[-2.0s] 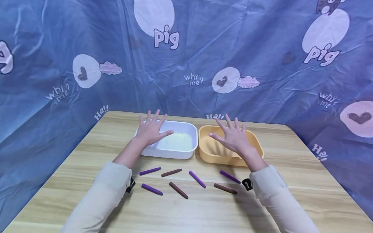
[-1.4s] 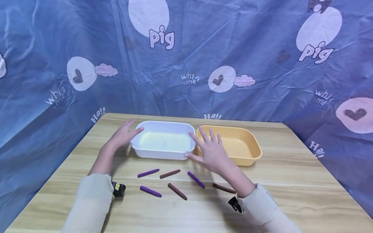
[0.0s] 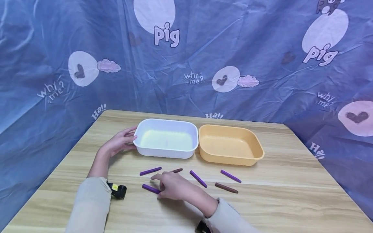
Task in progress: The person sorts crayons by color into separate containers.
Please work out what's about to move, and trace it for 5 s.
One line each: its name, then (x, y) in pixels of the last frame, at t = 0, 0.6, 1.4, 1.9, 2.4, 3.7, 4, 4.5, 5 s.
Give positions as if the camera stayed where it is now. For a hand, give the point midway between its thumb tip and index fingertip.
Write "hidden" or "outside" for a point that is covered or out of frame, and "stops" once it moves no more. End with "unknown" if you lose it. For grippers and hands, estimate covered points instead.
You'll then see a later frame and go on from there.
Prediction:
purple crayon: (152, 189) (153, 191) (162, 168) (172, 149) (175, 138) (169, 129) (169, 132) (168, 136) (170, 139)
right hand: (156, 191) (160, 195) (167, 172) (179, 150) (183, 138) (176, 128) (175, 132) (174, 135) (177, 132)

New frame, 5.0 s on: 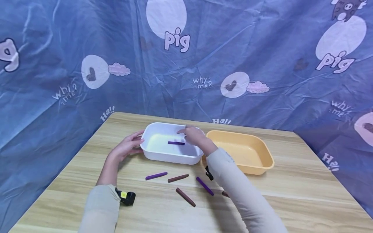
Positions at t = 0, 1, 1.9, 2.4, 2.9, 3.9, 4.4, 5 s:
purple crayon: (205, 186) (205, 186) (204, 185) (204, 185) (204, 180) (196, 156) (189, 142) (180, 137)
right hand: (184, 136) (207, 170) (210, 188) (211, 189) (211, 183) (203, 158) (195, 145) (186, 139)

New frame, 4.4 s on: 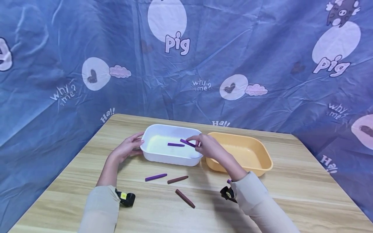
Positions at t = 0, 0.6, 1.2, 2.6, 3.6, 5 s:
purple crayon: (188, 143) (180, 138) (175, 141) (175, 145) stops
right hand: (195, 145) (185, 140) (182, 142) (180, 144) (158, 170) (163, 178)

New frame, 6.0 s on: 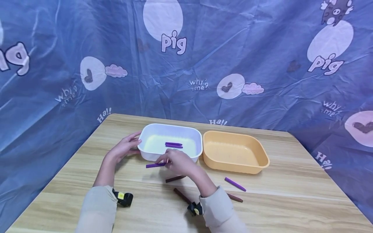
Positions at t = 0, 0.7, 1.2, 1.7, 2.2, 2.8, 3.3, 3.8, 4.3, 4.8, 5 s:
purple crayon: (156, 165) (167, 146) (173, 140) (173, 146) (173, 148) stops
right hand: (165, 166) (176, 147) (181, 141) (180, 145) (180, 147) (183, 143) (196, 141) (229, 160) (243, 179) (244, 186) (244, 187)

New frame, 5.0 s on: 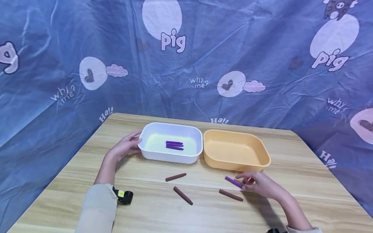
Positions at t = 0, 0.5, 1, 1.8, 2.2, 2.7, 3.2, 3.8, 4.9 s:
purple crayon: (235, 183) (236, 183) (236, 183) (234, 177) (227, 170) (218, 160) (207, 149) (194, 136) (177, 135)
right hand: (244, 186) (244, 188) (245, 187) (245, 181) (238, 173) (229, 163) (217, 152) (202, 138) (185, 136)

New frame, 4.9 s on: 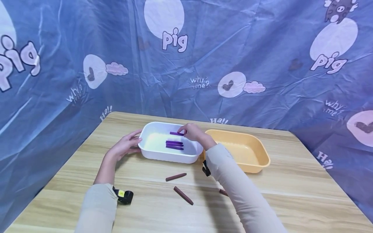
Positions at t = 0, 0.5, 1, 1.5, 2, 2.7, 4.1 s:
left hand: (143, 136) (143, 136) (143, 136) (143, 136) (143, 137) (152, 132) (178, 177)
right hand: (185, 135) (183, 139) (184, 137) (200, 134) (235, 140) (270, 148) (271, 150)

